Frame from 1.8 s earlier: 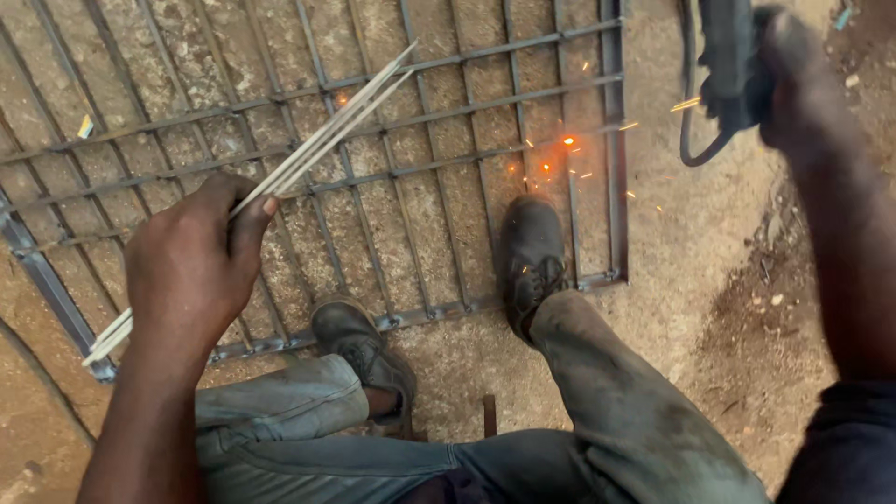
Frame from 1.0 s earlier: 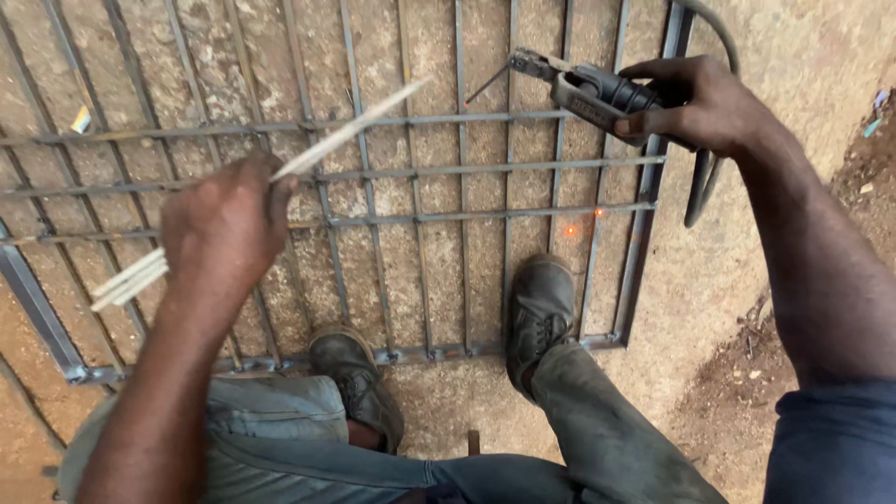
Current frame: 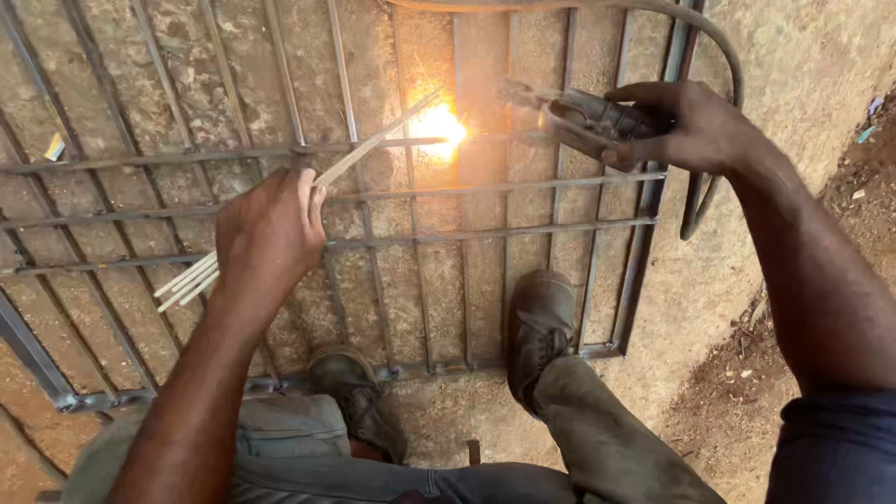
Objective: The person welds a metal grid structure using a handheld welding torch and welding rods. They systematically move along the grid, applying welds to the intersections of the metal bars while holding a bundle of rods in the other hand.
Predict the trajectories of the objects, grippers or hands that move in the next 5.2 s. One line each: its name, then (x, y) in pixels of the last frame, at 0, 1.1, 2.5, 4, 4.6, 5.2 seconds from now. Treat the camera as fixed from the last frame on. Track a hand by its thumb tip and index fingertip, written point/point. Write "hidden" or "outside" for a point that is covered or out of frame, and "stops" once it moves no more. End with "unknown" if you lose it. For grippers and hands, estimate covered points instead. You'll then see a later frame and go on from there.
bundle of welding rods: (302, 193) (304, 193) (320, 194) (317, 189) (326, 187) (329, 187)
black welding torch (electrode holder) with cable: (591, 120) (587, 128) (591, 200) (581, 188) (567, 232) (562, 232)
left hand: (318, 195)/(306, 194) (325, 188)/(313, 176) (354, 184)/(338, 163) (351, 182)/(331, 166) (355, 185)/(336, 170) (361, 184)/(341, 170)
right hand: (613, 159)/(612, 102) (610, 173)/(615, 110) (596, 227)/(579, 184) (594, 242)/(599, 171) (583, 284)/(589, 221) (581, 285)/(581, 221)

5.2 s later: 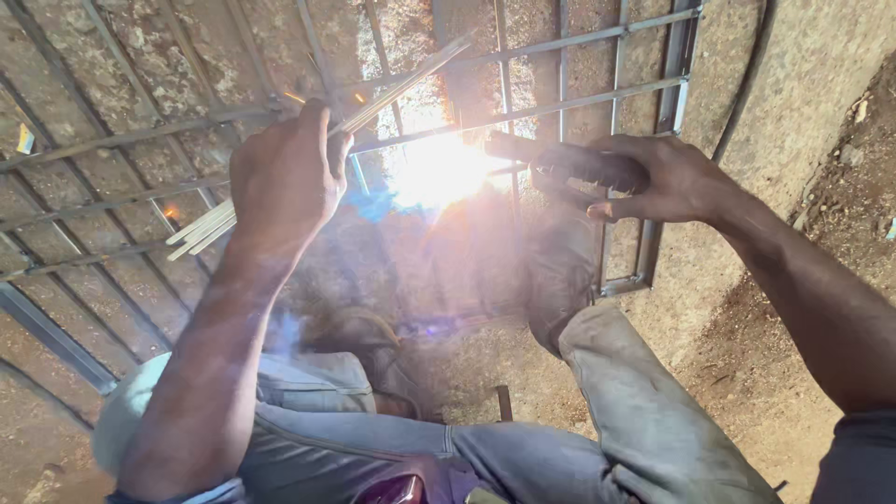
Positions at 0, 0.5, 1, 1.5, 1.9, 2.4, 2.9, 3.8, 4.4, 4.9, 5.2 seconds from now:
bundle of welding rods: (316, 147) (318, 145) (336, 110) (339, 115) (340, 113) (342, 114) (345, 115) stops
black welding torch (electrode holder) with cable: (574, 165) (572, 167) (591, 141) (683, 46) (687, 45) (680, 49) (676, 50) (657, 106) (660, 104) (658, 106) (651, 108)
left hand: (349, 139)/(326, 127) (351, 138)/(328, 128) (357, 116)/(341, 101) (356, 118)/(342, 107) (353, 122)/(329, 104) (355, 122)/(332, 116) (357, 121)/(335, 117) (357, 123)/(345, 113) (357, 122)/(335, 109) stops
right hand: (598, 220)/(594, 150) (594, 219)/(592, 150) (615, 194)/(616, 120) (704, 111)/(740, 27) (698, 95)/(702, 38) (696, 106)/(721, 27) (693, 107)/(724, 29) (678, 162)/(704, 87) (679, 156)/(691, 92) (679, 161)/(686, 106) (671, 161)/(691, 93)

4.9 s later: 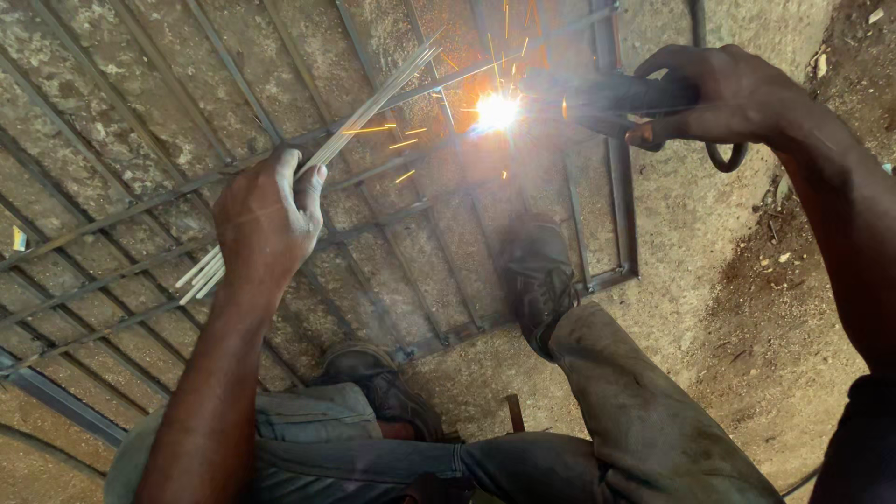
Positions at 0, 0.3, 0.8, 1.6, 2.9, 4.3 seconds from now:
bundle of welding rods: (307, 171) (309, 170) (306, 165) (303, 171) (319, 168) (363, 140)
black welding torch (electrode holder) with cable: (613, 98) (609, 101) (603, 136) (601, 146) (626, 114) (616, 83)
left hand: (319, 171)/(298, 164) (323, 170)/(301, 165) (318, 168)/(302, 164) (318, 167)/(297, 167) (327, 175)/(314, 173) (362, 155)/(350, 144)
right hand: (643, 149)/(643, 93) (637, 150)/(647, 79) (635, 185)/(639, 114) (624, 192)/(633, 129) (639, 193)/(645, 108) (620, 105)/(635, 66)

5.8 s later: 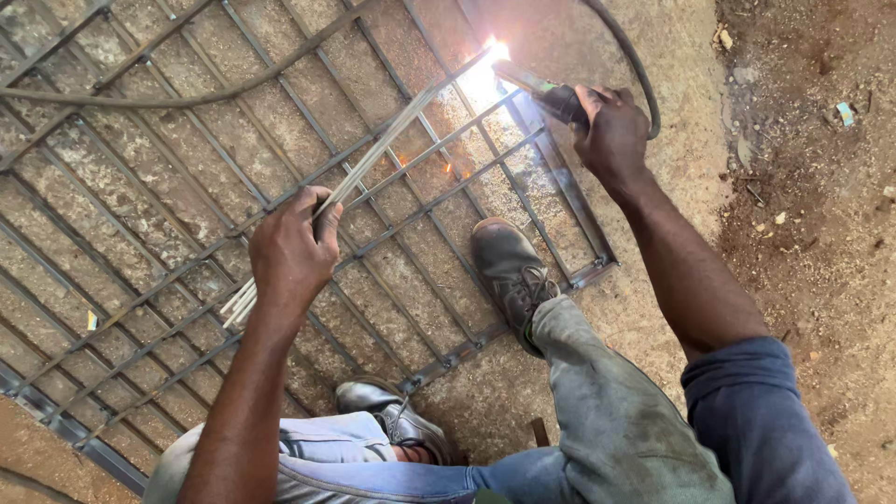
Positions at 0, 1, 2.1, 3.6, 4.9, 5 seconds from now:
bundle of welding rods: (336, 199) (325, 207) (324, 206) (347, 330) (230, 50) (223, 71)
black welding torch (electrode holder) with cable: (554, 98) (550, 90) (550, 97) hidden (478, 224) (473, 232)
left hand: (334, 212)/(327, 208) (330, 213)/(322, 206) (328, 207)/(321, 205) (348, 342)/(321, 334) (266, 92)/(214, 96) (265, 106)/(209, 109)
right hand: (578, 126)/(579, 89) (555, 116)/(571, 82) (555, 116)/(553, 89) unknown

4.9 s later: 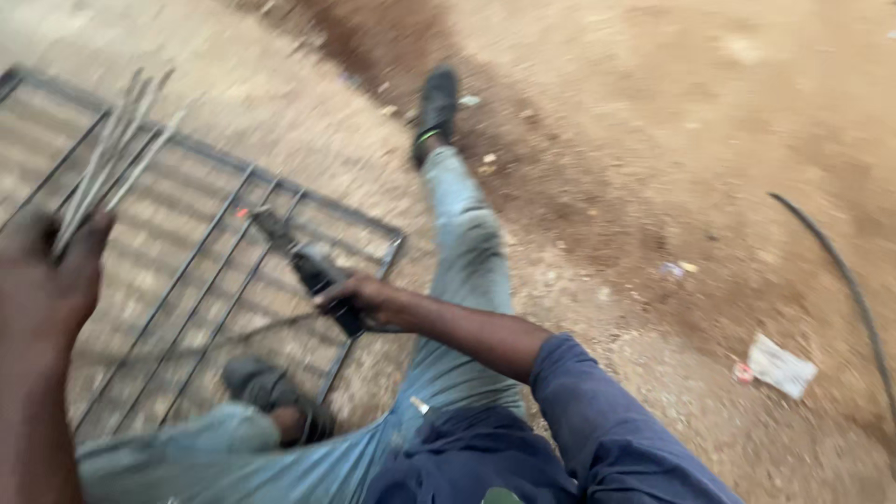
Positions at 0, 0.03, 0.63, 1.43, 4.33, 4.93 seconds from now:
bundle of welding rods: (73, 221) (70, 232) (96, 323) (147, 303) hidden (176, 269)
black welding torch (electrode holder) with cable: (314, 270) (315, 279) (334, 337) (346, 285) (385, 238) (416, 236)
single welding rod: hidden hidden (163, 289) (196, 294) hidden (360, 211)
left hand: (101, 233)/(74, 257) (101, 239)/(71, 263) (152, 299)/(122, 327) (190, 292)/(160, 318) unknown
right hand: (316, 301)/(315, 289) (316, 305)/(312, 294) (335, 320)/(322, 329) (356, 298)/(341, 295) (369, 262)/(373, 210) (415, 267)/(430, 236)

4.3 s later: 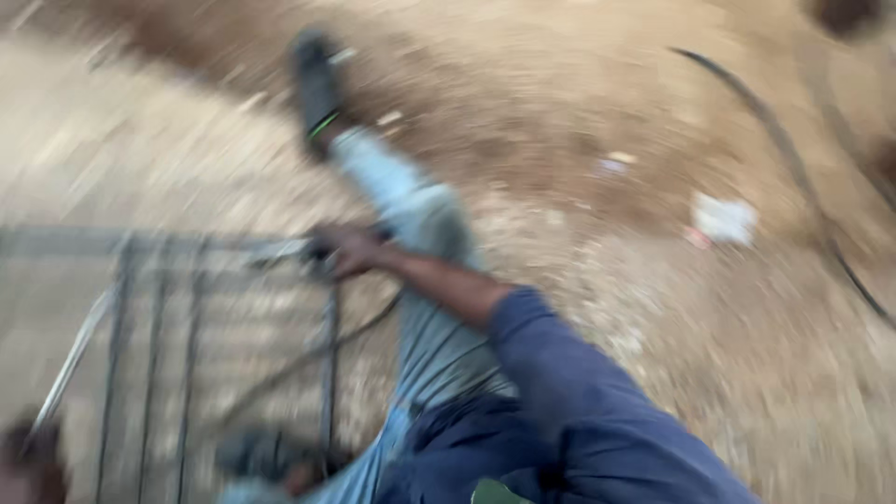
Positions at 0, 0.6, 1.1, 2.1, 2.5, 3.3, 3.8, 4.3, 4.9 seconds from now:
bundle of welding rods: hidden (100, 402) (106, 410) (100, 411) (103, 408) (99, 416) stops
black welding torch (electrode holder) with cable: (319, 252) (351, 234) (356, 247) (349, 265) (346, 264) (341, 263) (342, 249) (350, 276) (342, 268)
single welding rod: hidden (278, 232) (258, 248) (255, 260) (243, 256) (248, 255) (247, 230) (254, 278) (243, 260)
right hand: (314, 284)/(291, 229) (364, 266)/(365, 227) (362, 274)/(368, 240) (352, 289)/(359, 257) (355, 290)/(355, 254) (352, 285)/(353, 252) (316, 276)/(328, 263) (345, 303)/(363, 266) (345, 293)/(355, 260)

